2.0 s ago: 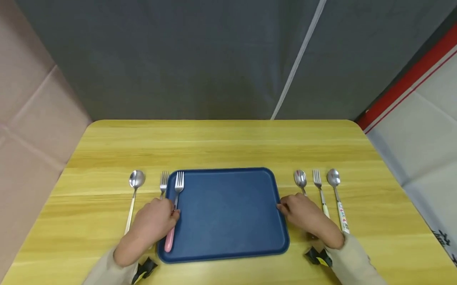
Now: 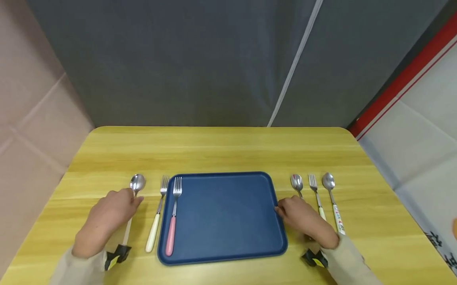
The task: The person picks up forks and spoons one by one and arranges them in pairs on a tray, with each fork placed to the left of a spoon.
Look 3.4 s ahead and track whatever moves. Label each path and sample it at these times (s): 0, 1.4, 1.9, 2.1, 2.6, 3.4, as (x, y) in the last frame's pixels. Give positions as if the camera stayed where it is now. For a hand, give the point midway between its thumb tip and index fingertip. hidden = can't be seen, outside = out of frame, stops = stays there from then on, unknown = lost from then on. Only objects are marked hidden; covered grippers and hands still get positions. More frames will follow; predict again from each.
spoon with thin white handle: (131, 212) (134, 209) (134, 210) (135, 210) (134, 205) (152, 196)
left hand: (134, 205) (132, 217) (133, 215) (135, 214) (133, 210) (148, 199)

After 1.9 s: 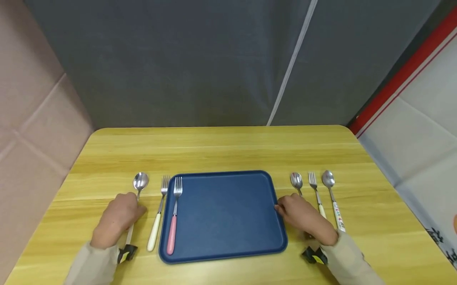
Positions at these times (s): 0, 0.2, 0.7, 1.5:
spoon with thin white handle: (136, 209) (136, 209) (135, 204) (153, 195)
left hand: (134, 215) (136, 213) (134, 209) (149, 198)

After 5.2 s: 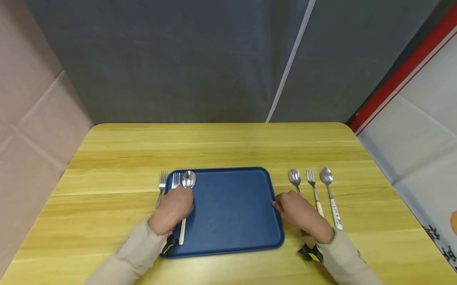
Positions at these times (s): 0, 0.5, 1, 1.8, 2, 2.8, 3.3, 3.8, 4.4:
cream-handled fork: (157, 207) (157, 207) (157, 207) (157, 207) (156, 208) (155, 208) (154, 208) (152, 203) (170, 195)
left hand: (185, 203) (183, 203) (177, 204) (153, 207) (153, 211) (154, 211) (153, 210) (150, 207) (167, 197)

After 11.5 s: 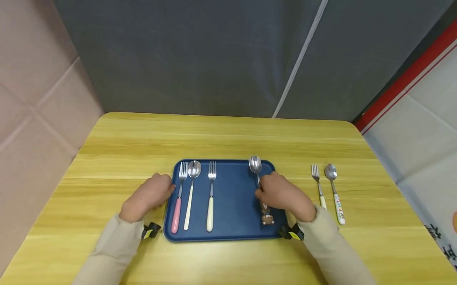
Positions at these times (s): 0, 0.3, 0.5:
spoon with brown bear handle: (261, 190) (251, 190) (245, 189)
right hand: (261, 198) (252, 198) (247, 199)

